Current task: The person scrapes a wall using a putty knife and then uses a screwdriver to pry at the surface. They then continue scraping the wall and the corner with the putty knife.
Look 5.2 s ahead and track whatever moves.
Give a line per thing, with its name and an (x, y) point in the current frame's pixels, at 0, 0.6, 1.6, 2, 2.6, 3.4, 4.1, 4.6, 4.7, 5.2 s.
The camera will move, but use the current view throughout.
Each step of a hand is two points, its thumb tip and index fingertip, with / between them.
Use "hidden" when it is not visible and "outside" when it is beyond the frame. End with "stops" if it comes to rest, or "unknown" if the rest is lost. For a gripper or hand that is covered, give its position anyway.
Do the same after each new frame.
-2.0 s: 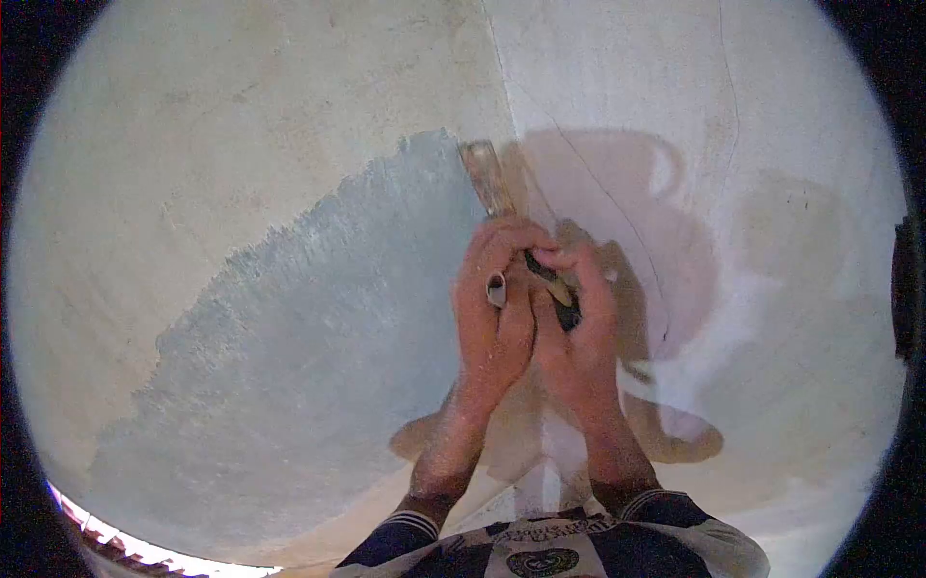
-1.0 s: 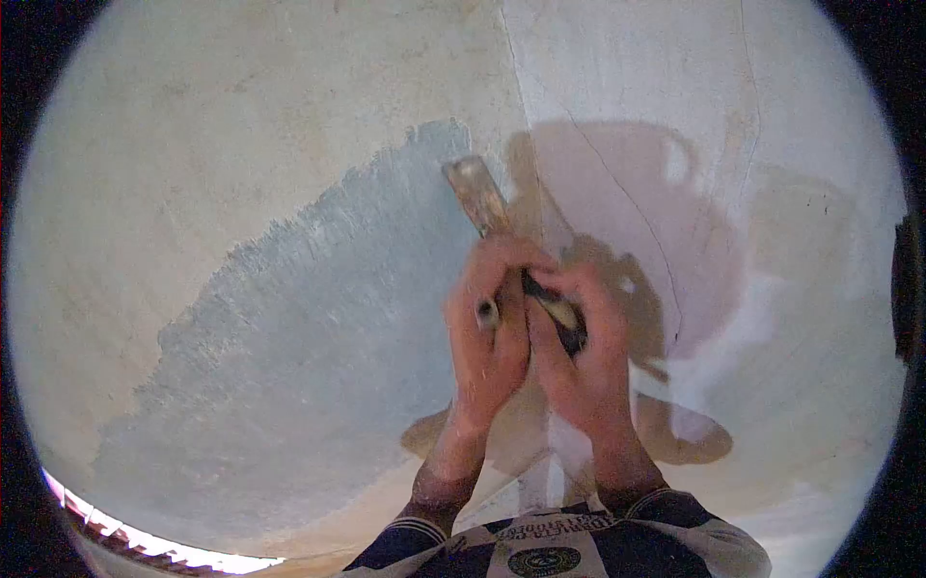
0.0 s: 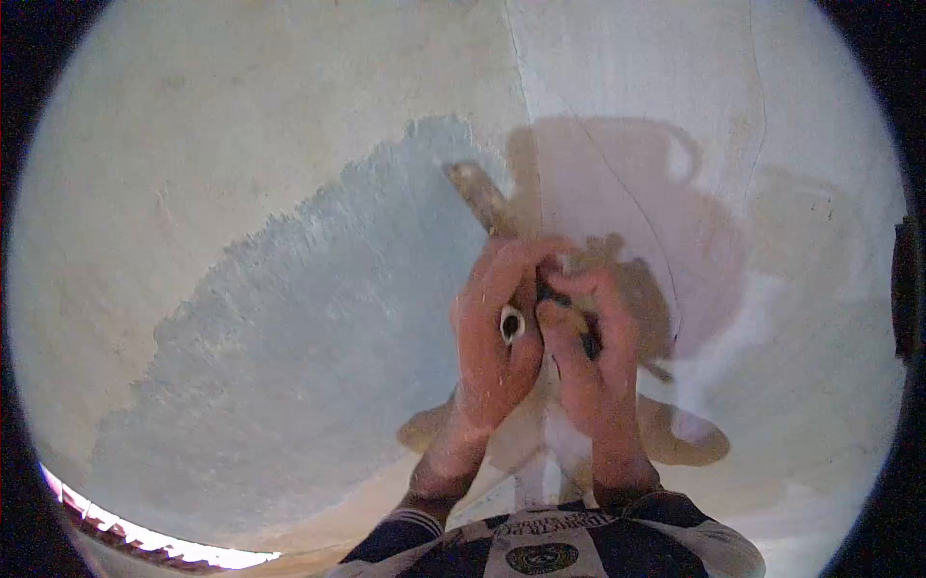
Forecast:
putty knife with black and yellow handle: (521, 260) (520, 235) (578, 225) (576, 221) (548, 238) (563, 240) (561, 242) (549, 203) (556, 241) (562, 234)
short white tube: (512, 324) (516, 295) (567, 293) (565, 284) (544, 294) (542, 292) (534, 310) (532, 277) (538, 312) (534, 297)
left hand: (528, 283)/(551, 236) (535, 271)/(553, 214) (592, 272)/(618, 201) (578, 244)/(605, 194) (564, 245)/(587, 214) (570, 253)/(592, 209) (565, 250)/(587, 207) (559, 234)/(583, 192) (563, 240)/(586, 200) (571, 217)/(588, 184)
right hand: (547, 296)/(551, 277) (551, 283)/(553, 272) (619, 286)/(617, 271) (609, 281)/(603, 262) (592, 288)/(588, 276) (603, 290)/(597, 274) (581, 307)/(589, 271) (573, 276)/(579, 253) (577, 282)/(581, 257) (587, 281)/(590, 254)

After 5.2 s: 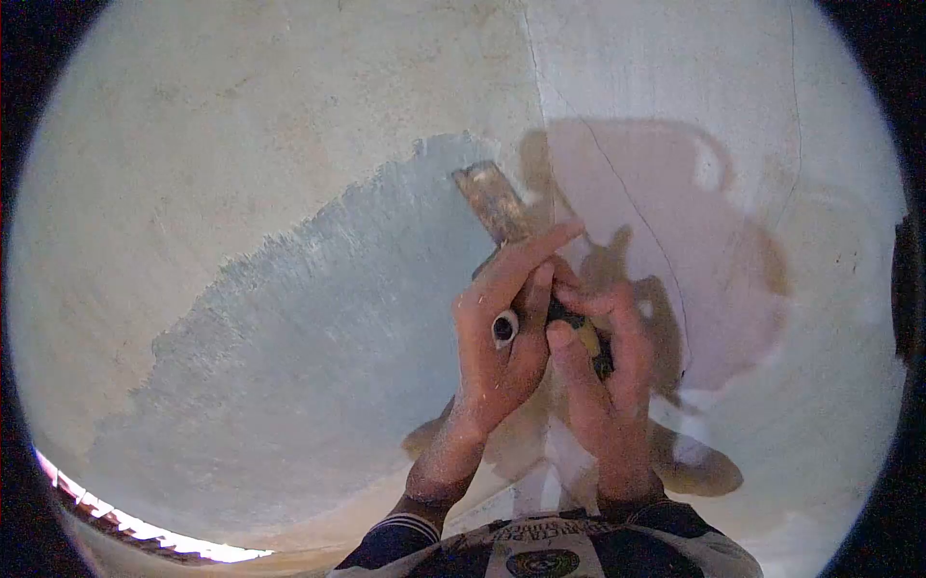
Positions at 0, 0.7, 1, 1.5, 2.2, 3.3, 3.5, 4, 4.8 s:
putty knife with black and yellow handle: (535, 267) (593, 227) (585, 220) (588, 274) (587, 286) (563, 287) (567, 261) (550, 249) (577, 264)
short white tube: (503, 329) (560, 281) (553, 275) (579, 325) (580, 332) (555, 319) (559, 289) (544, 277) (567, 288)
left hand: (546, 250)/(564, 217) (603, 228)/(620, 190) (585, 229)/(604, 188) (601, 277)/(616, 239) (597, 292)/(612, 249) (582, 271)/(599, 254) (578, 269)/(594, 246) (564, 255)/(581, 237) (581, 264)/(595, 239)
right hand: (557, 316)/(565, 287) (619, 305)/(620, 277) (606, 298)/(607, 270) (607, 328)/(608, 307) (599, 350)/(604, 320) (575, 330)/(587, 317) (572, 312)/(583, 298) (564, 304)/(574, 292) (586, 308)/(591, 298)

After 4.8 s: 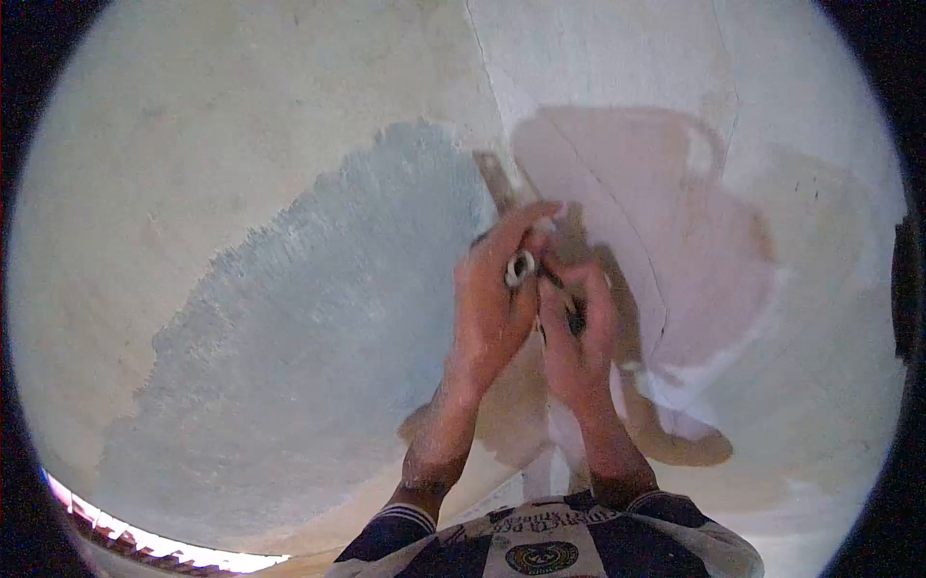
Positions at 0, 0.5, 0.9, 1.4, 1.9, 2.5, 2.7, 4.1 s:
putty knife with black and yellow handle: (530, 241) (527, 238) (526, 256) (527, 262) (522, 246) (520, 261) (518, 234) (517, 233)
short white tube: (521, 267) (521, 261) (516, 288) (517, 292) (515, 269) (513, 294) (513, 260) (512, 262)
left hand: (533, 241)/(547, 213) (535, 237)/(548, 207) (538, 243)/(555, 223) (535, 249)/(549, 226) (525, 228)/(540, 213) (526, 254)/(536, 225) (521, 248)/(529, 224) (531, 228)/(541, 213)

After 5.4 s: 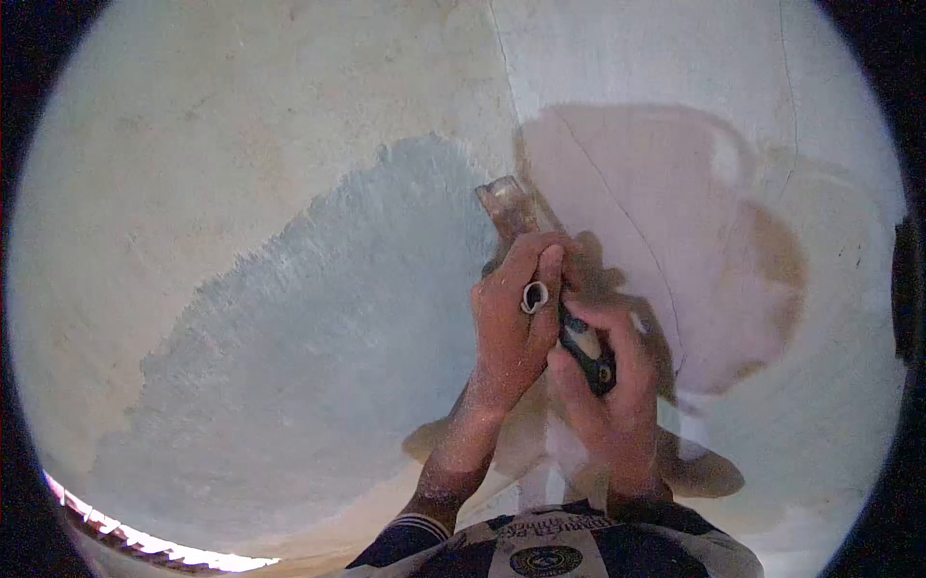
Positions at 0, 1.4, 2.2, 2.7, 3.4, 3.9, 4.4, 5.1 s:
putty knife with black and yellow handle: (546, 282) (487, 297) (490, 304) (475, 276) (458, 289) (463, 298) (480, 317) (454, 278)
short white tube: (534, 298) (461, 312) (468, 303) (449, 283) (427, 296) (428, 305) (441, 325) (414, 293)
left hand: (554, 246)/(563, 242) (472, 251)/(485, 259) (474, 245)/(486, 244) (460, 244)/(474, 250) (436, 248)/(453, 253) (435, 244)/(459, 251) (447, 260)/(472, 263) (422, 247)/(450, 252)
right hand: (562, 346)/(573, 311) (501, 350)/(525, 328) (512, 345)/(533, 331) (494, 338)/(515, 323) (480, 340)/(499, 322) (494, 347)/(512, 329) (500, 359)/(518, 343) (470, 344)/(489, 325)

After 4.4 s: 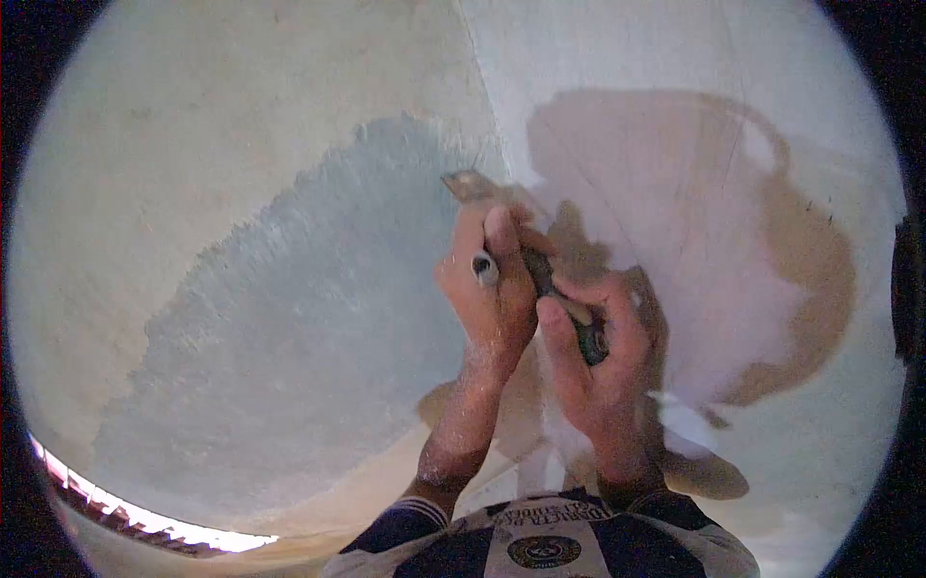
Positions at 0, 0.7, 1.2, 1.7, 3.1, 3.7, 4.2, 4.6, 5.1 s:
putty knife with black and yellow handle: (527, 259) (500, 218) (491, 235) (501, 249) (508, 223) (447, 233) (460, 233) (459, 241) (469, 248)
short white tube: (485, 267) (456, 233) (456, 235) (466, 239) (486, 206) (430, 227) (444, 230) (437, 241) (438, 253)
left hand: (495, 195)/(517, 205) (469, 181)/(494, 194) (463, 191)/(486, 204) (473, 201)/(495, 211) (492, 208)/(501, 191) (431, 213)/(438, 198) (447, 224)/(448, 203) (441, 219)/(442, 198) (444, 200)/(459, 200)
right hand: (548, 303)/(565, 288) (516, 287)/(534, 270) (510, 294)/(527, 279) (520, 300)/(537, 290) (527, 281)/(541, 272) (455, 266)/(470, 266) (481, 273)/(488, 275) (473, 274)/(483, 267) (483, 291)/(499, 275)

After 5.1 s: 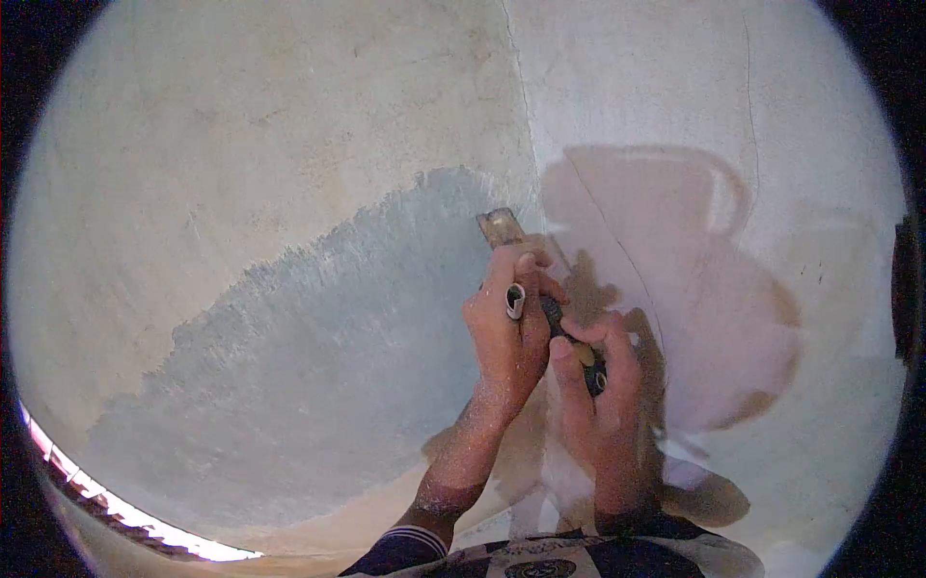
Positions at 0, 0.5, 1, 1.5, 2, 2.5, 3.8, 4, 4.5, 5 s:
putty knife with black and yellow handle: (546, 299) (545, 296) (553, 292) (546, 284) (542, 294) (564, 296) (540, 251) (529, 314) (546, 367) (563, 401)
short white tube: (515, 301) (520, 307) (523, 293) (517, 288) (510, 299) (535, 297) (523, 233) (509, 310) (526, 441) (553, 454)
left hand: (528, 251)/(538, 251) (530, 244)/(538, 255) (533, 240)/(546, 241) (524, 236)/(540, 232) (524, 248)/(538, 241) (547, 252)/(561, 244) (531, 244)/(531, 215) (519, 297)/(523, 275) (538, 397)/(559, 353) (578, 433)/(580, 387)
right hand: (557, 341)/(569, 326) (558, 339)/(570, 327) (567, 338)/(578, 327) (562, 322)/(574, 310) (561, 332)/(572, 318) (582, 334)/(591, 322) (543, 309)/(559, 290) (537, 360)/(552, 339) (566, 427)/(584, 381) (569, 449)/(575, 407)

